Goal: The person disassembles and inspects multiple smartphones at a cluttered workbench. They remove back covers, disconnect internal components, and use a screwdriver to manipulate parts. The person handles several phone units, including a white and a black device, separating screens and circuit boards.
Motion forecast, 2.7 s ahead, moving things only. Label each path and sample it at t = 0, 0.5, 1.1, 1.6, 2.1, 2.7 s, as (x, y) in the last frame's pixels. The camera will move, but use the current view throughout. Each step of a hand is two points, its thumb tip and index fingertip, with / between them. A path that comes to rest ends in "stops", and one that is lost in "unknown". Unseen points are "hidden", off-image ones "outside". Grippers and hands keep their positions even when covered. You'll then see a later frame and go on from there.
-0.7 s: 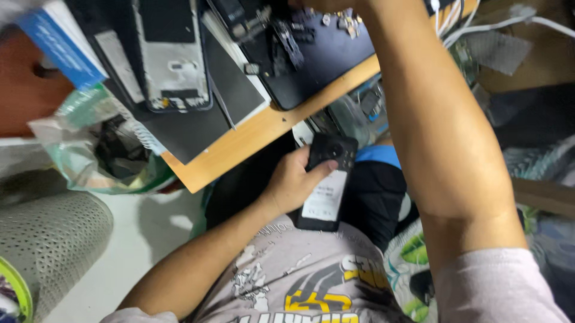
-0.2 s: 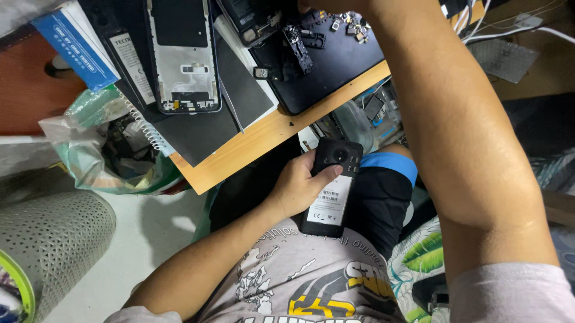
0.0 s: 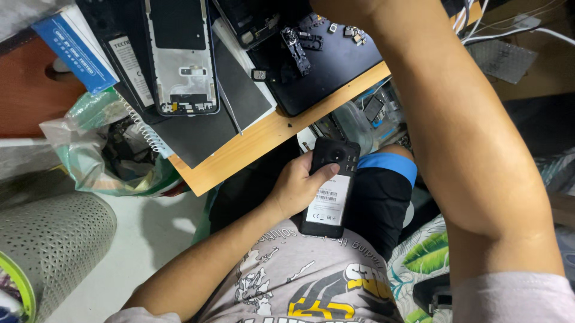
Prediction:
black smartphone with back cover off: (330, 188) (331, 176) (342, 159) (342, 156) (349, 160) (350, 173)
flat black phone battery: hidden (368, 112) (371, 172) (355, 172) (356, 178) (352, 185)
left hand: (336, 168)/(334, 163) (330, 158)/(331, 158) (328, 134)/(341, 138) (335, 138)/(344, 137) (341, 149)/(350, 145) (339, 154)/(349, 146)

